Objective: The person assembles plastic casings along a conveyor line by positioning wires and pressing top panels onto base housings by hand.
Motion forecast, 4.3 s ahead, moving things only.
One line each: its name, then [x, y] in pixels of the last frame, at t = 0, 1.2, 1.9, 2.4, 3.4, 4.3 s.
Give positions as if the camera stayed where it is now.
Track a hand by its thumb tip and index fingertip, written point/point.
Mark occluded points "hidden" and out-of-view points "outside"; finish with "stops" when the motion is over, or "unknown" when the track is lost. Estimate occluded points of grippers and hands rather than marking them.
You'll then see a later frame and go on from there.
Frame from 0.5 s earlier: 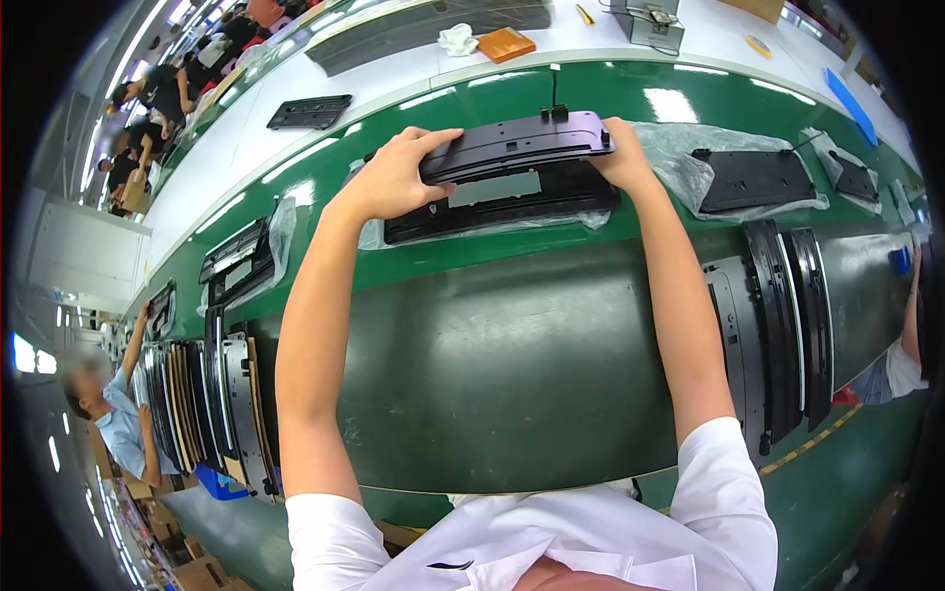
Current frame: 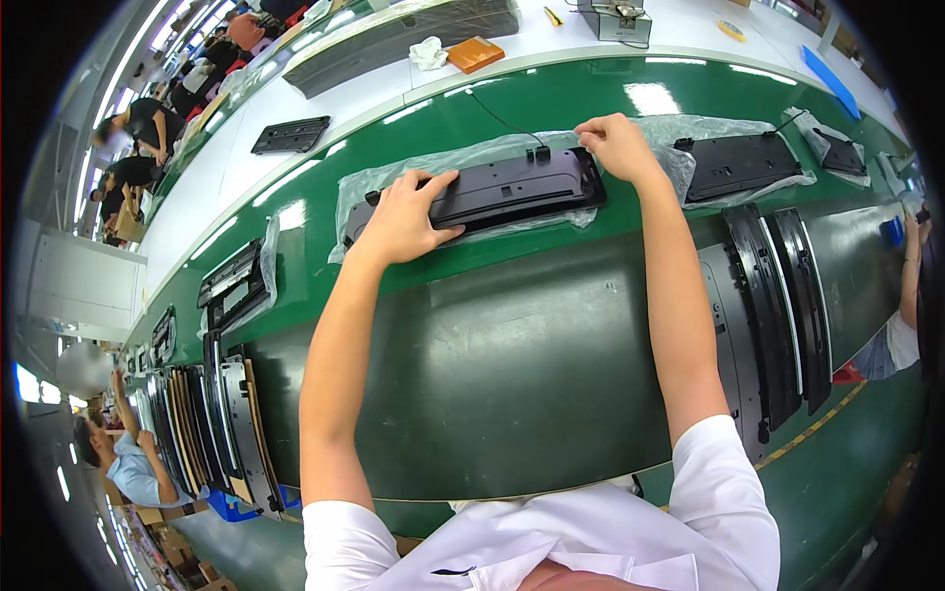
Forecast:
black plastic top panel: [495, 189] [490, 177] [497, 171] [517, 164] [549, 162] [534, 193]
black plastic base housing: [480, 216] [499, 200] [511, 184] [525, 178] [550, 176] [547, 212]
left hand: [459, 231]/[455, 176] [419, 206]/[409, 187] [435, 191]/[427, 178] [472, 205]/[471, 185] [471, 209]/[474, 186] [409, 306]/[408, 287]
right hand: [581, 136]/[577, 132] [607, 144]/[610, 148] [621, 141]/[625, 149] [627, 138]/[634, 148] [645, 138]/[649, 147] [568, 156]/[565, 134]

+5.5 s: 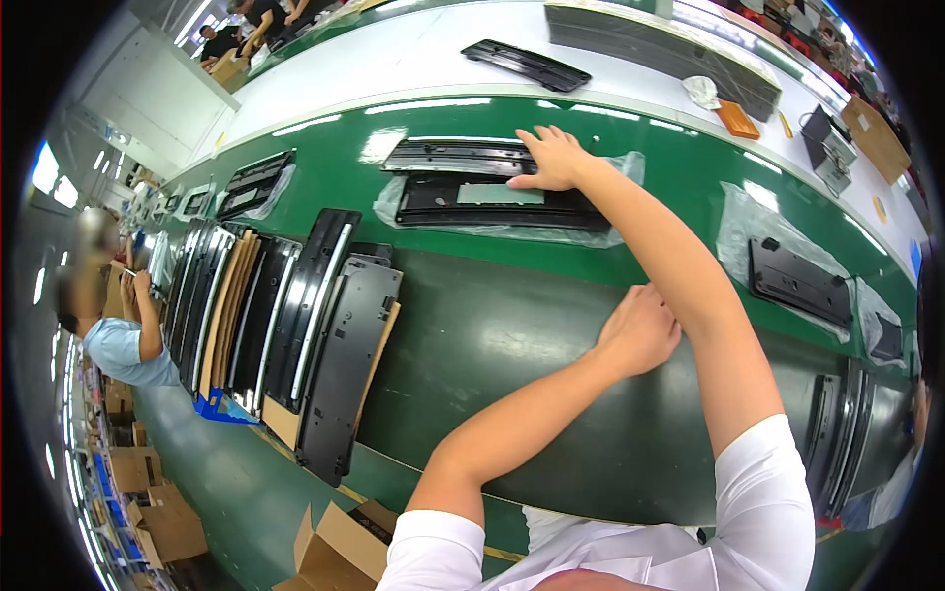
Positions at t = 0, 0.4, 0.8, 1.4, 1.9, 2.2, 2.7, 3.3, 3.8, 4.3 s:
black top panel with silver strip: [461, 155] [466, 103] [626, 178] [335, 131] [271, 213] [285, 199] [335, 171] [352, 162] [378, 146] [487, 127]
black plastic base housing: [502, 202] [502, 202] [502, 202] [537, 204] [563, 203] [588, 205] [617, 227] [638, 234] stops
left hand: [680, 324]/[683, 305] [670, 310]/[675, 300] [562, 205]/[527, 138] [424, 168]/[368, 138] [300, 194]/[298, 175] [319, 182]/[317, 162] [383, 166]/[380, 143] [403, 163]/[401, 138] [447, 164]/[434, 137] [565, 201]/[527, 140]
right hand: [515, 184]/[521, 133] [521, 144]/[539, 106] [706, 145]/[616, 185] [627, 216]/[635, 208] [672, 214]/[686, 194] [690, 224]/[684, 216] [714, 243]/[719, 227] [703, 236]/[700, 229] [730, 240]/[731, 227] [755, 200]/[739, 193]

